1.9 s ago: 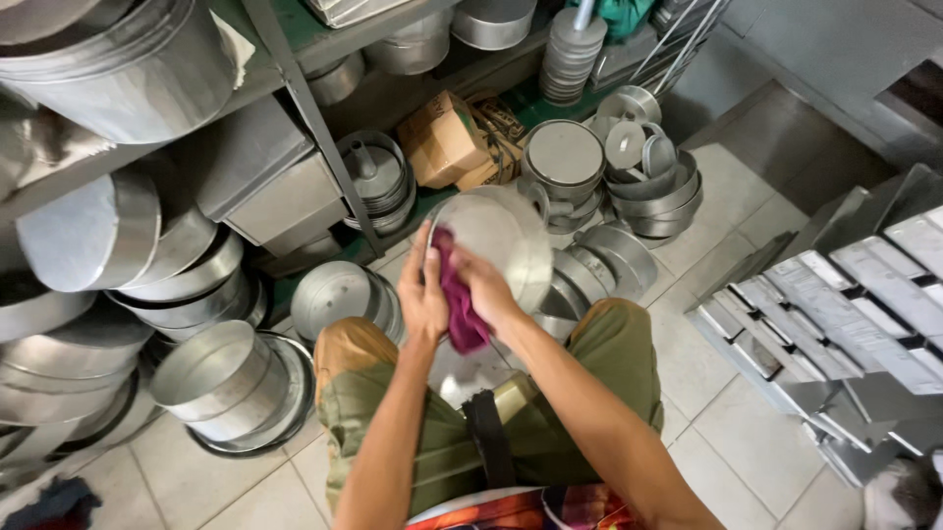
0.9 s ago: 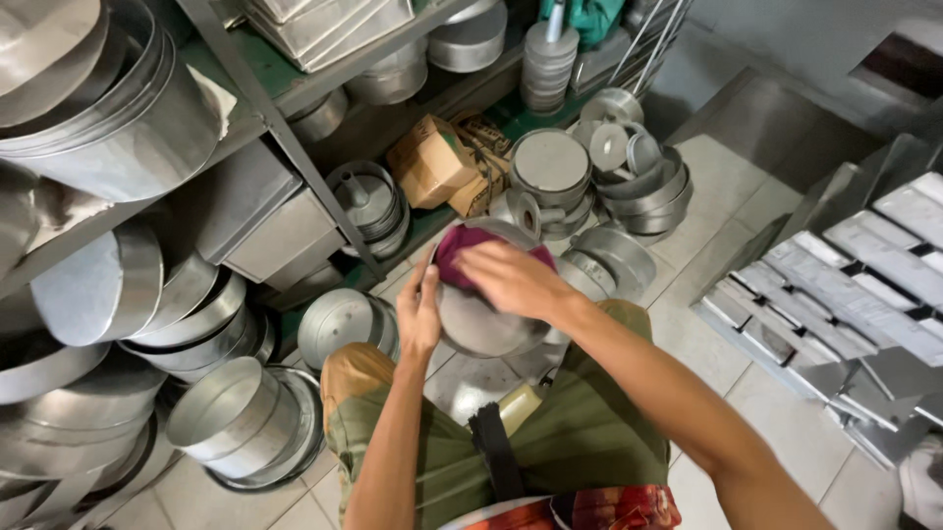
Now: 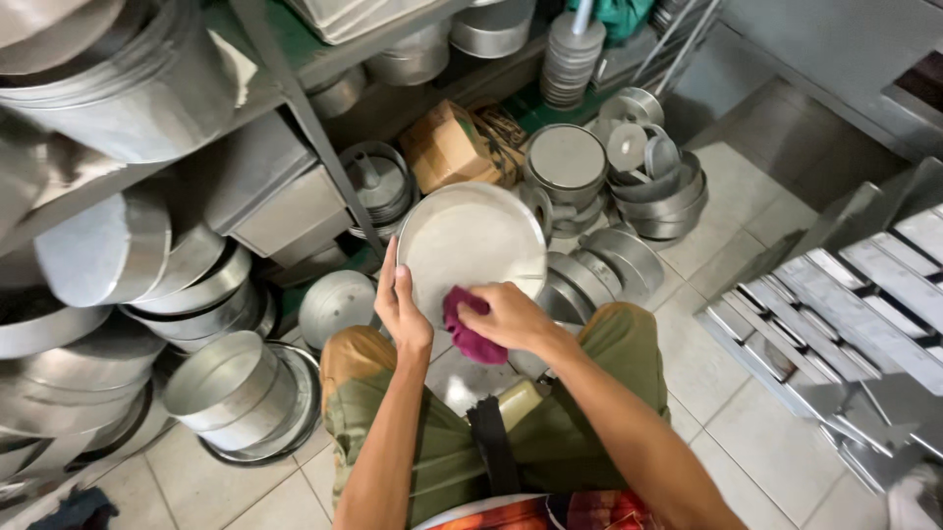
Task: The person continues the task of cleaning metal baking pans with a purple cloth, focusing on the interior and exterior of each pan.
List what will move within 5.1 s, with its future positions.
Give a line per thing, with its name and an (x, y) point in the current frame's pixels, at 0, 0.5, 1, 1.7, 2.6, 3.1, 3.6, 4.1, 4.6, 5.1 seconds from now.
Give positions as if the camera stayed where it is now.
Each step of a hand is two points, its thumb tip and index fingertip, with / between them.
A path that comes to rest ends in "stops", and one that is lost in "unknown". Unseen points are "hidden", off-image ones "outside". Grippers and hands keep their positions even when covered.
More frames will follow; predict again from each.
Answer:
purple cloth: (470, 327) (488, 222) (447, 319) (463, 234) (486, 275) (564, 279) (577, 245) (483, 267) (508, 257) (532, 264)
small round metal pan: (471, 258) (493, 252) (471, 268) (483, 289) (425, 236) (491, 256) (465, 275) (472, 287) (482, 274) (483, 286)
left hand: (404, 273)/(395, 244) (419, 263)/(418, 237) (402, 271)/(404, 245) (422, 256)/(428, 232) (416, 250)/(395, 221) (404, 250)/(404, 248) (402, 274)/(419, 291) (457, 291)/(470, 315) (471, 280)/(474, 308) (426, 275)/(445, 306)
right hand: (455, 315)/(468, 319) (472, 260)/(489, 217) (468, 357)/(471, 355) (480, 270)/(464, 254) (495, 272)/(487, 263) (560, 239)/(553, 255) (605, 229)/(586, 236) (468, 238)/(461, 219) (507, 229)/(490, 235) (533, 225)/(516, 239)

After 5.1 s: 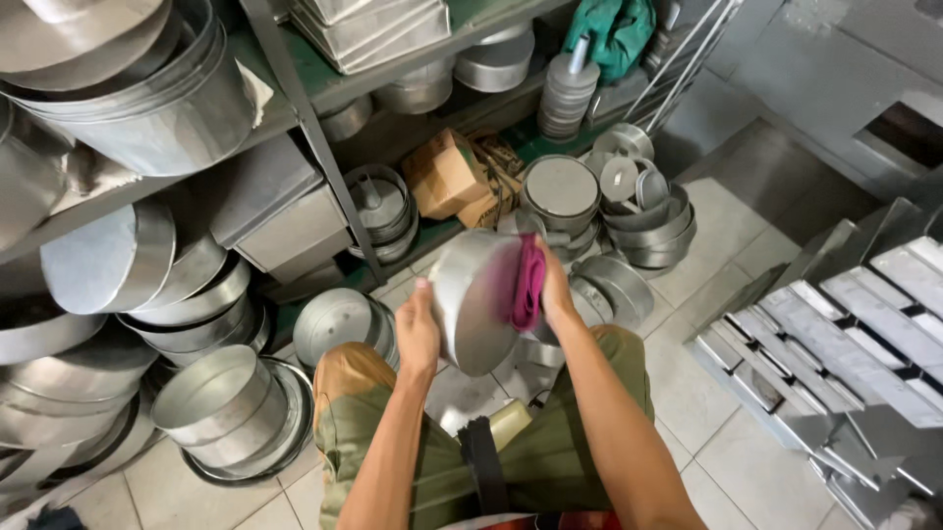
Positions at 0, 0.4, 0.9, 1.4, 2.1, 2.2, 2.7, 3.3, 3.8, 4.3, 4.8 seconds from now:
purple cloth: (528, 283) (499, 314) (485, 288) (542, 321) (539, 275) (509, 254) (450, 293) (461, 261) (498, 320) (487, 327) (486, 325)
small round metal pan: (479, 302) (464, 255) (485, 302) (476, 287) (480, 291) (485, 292) (485, 293) (439, 277) (338, 308) (339, 332) (330, 328)
left hand: (424, 288)/(442, 321) (401, 283)/(427, 286) (426, 298)/(458, 322) (399, 295)/(422, 296) (441, 304)/(422, 277) (442, 298)/(429, 276) (445, 289)/(434, 268) (408, 274)/(395, 245) (320, 331)/(306, 340) (330, 355)/(355, 369) (324, 349)/(336, 379)
right hand: (529, 245)/(512, 257) (517, 309)/(525, 285) (466, 289)/(467, 253) (552, 265)/(515, 266) (555, 270)/(554, 253) (524, 262)/(533, 248) (448, 329)/(441, 317) (485, 284)/(472, 274) (509, 318)/(511, 311) (495, 325)/(495, 319) (493, 325)/(494, 317)

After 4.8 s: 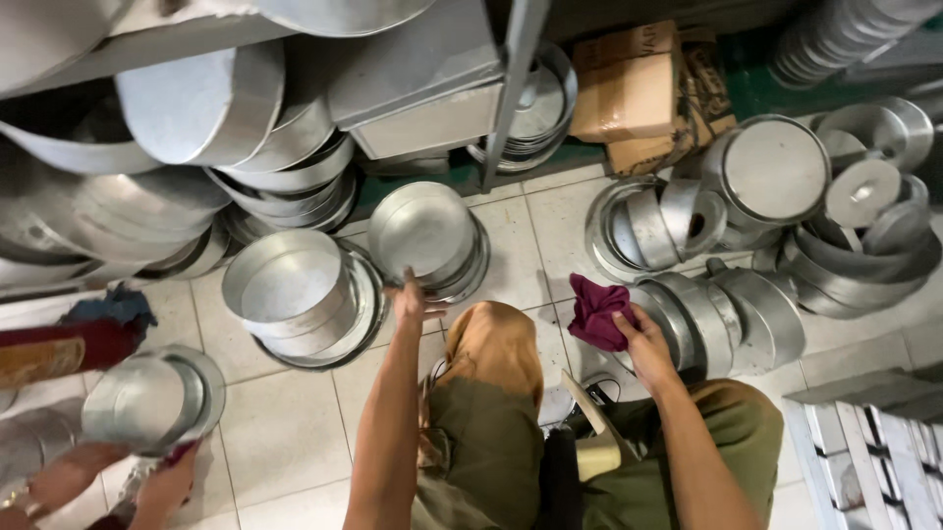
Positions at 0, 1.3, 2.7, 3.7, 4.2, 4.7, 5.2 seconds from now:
purple cloth: (600, 312) hidden (564, 384) (792, 319) (839, 312) (706, 272) (612, 338)
wide round metal pan: (697, 325) (705, 328) (660, 300) (637, 287) (631, 291) (692, 338) (678, 337)
left hand: (412, 264)/(412, 292) (664, 327)/(705, 313) (607, 337)/(613, 301) (557, 316)/(531, 294) (558, 333)/(527, 305) (584, 362)/(576, 311) (568, 341)/(562, 298)
right hand: (610, 319)/(612, 306) (566, 396)/(565, 372) (577, 390)/(562, 360) (829, 354)/(842, 337) (882, 351)/(908, 330) (646, 287)/(681, 248) (619, 388)/(595, 390)

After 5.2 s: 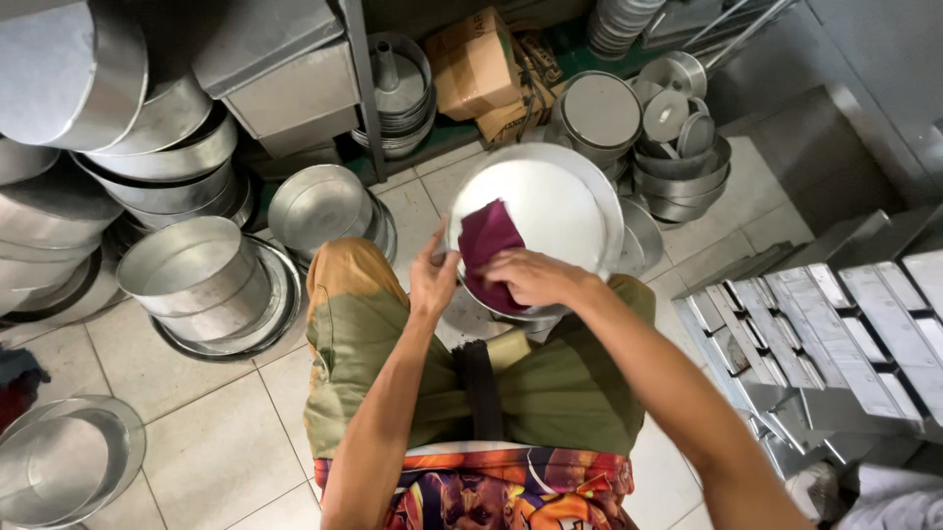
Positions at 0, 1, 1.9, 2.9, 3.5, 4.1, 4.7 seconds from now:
purple cloth: (491, 250) (470, 248) (568, 235) (487, 221) (513, 188) (496, 201) (520, 188)
wide round metal pan: (535, 230) (495, 199) (498, 220) (499, 224) (508, 235) (496, 202) (477, 229)
left hand: (455, 261)/(443, 229) (433, 250)/(414, 216) (414, 238)/(416, 238) (436, 214)/(464, 245) (436, 226)/(454, 254) (450, 188)/(463, 224) (483, 223)/(469, 244)
right hand: (506, 291)/(489, 300) (469, 284)/(482, 287) (549, 229)/(545, 227) (471, 247)/(451, 208) (493, 169)/(494, 156) (471, 227)/(472, 189) (507, 186)/(505, 163)

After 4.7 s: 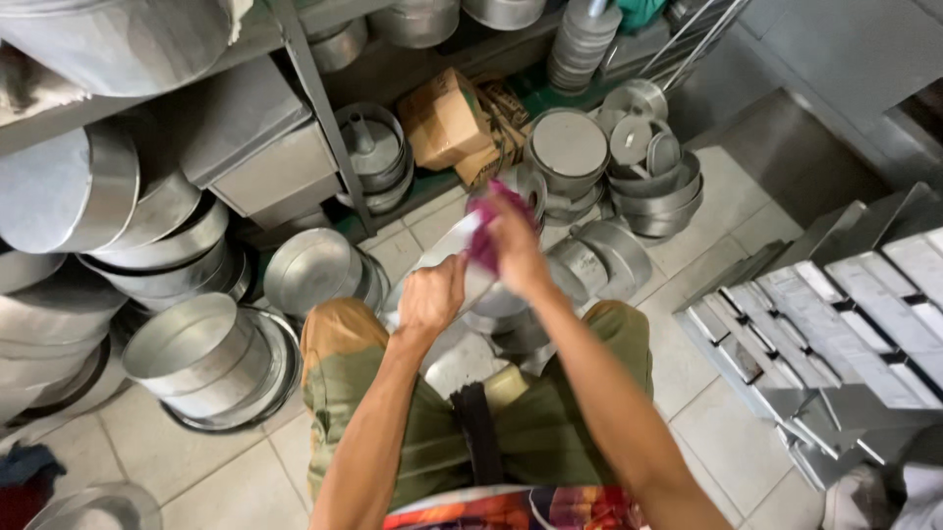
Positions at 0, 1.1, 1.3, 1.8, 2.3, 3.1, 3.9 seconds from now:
purple cloth: (492, 230) (577, 259) (569, 245) (489, 263) (525, 242) (503, 240) (572, 233)
wide round metal pan: (460, 272) (481, 253) (479, 236) (474, 278) (484, 277) (466, 280) (484, 261)
left hand: (464, 265)/(455, 287) (377, 260)/(394, 280) (392, 262)/(383, 256) (439, 257)/(442, 293) (442, 262)/(451, 277) (417, 272)/(430, 283) (391, 253)/(405, 264)
right hand: (479, 230)/(475, 208) (575, 239)/(548, 238) (550, 242)/(546, 244) (492, 251)/(505, 250) (527, 239)/(520, 220) (499, 240)/(504, 223) (565, 221)/(561, 235)

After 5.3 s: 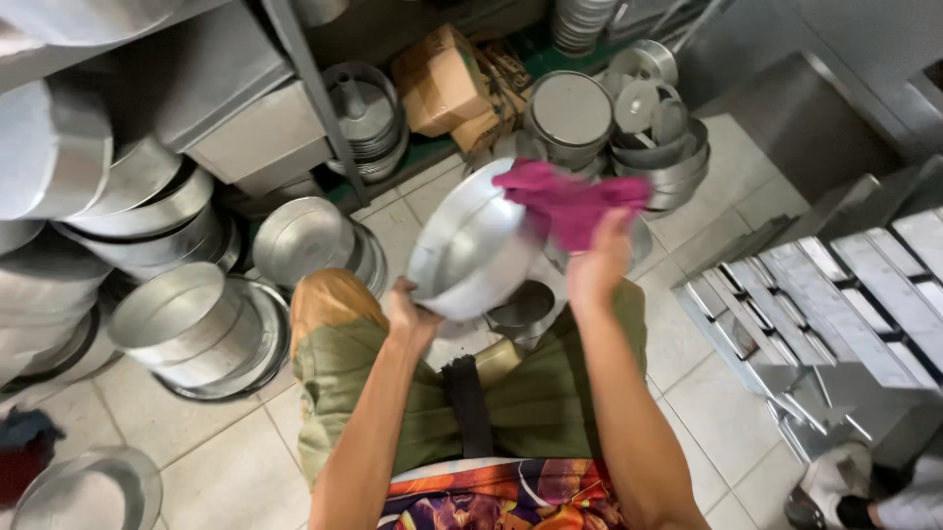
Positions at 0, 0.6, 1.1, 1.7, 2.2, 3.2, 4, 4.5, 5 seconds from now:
purple cloth: (572, 203) (497, 201) (525, 211) (470, 237) (498, 211) (532, 192) (595, 153) (463, 229) (564, 185)
wide round metal pan: (474, 240) (458, 259) (485, 259) (465, 267) (466, 250) (468, 226) (496, 222) (463, 249) (475, 220)
left hand: (418, 286)/(421, 279) (423, 282)/(456, 291) (442, 254)/(444, 255) (450, 243)/(453, 260) (423, 222)/(424, 270) (388, 226)/(400, 263) (439, 181)/(439, 224) (447, 223)/(436, 248) (383, 215)/(403, 250)
right hand: (616, 221)/(597, 210) (485, 225)/(471, 182) (474, 233)/(498, 222) (467, 227)/(458, 210) (494, 199)/(499, 187) (557, 185)/(543, 174) (537, 134)/(564, 138) (443, 231)/(450, 202) (595, 173)/(575, 173)

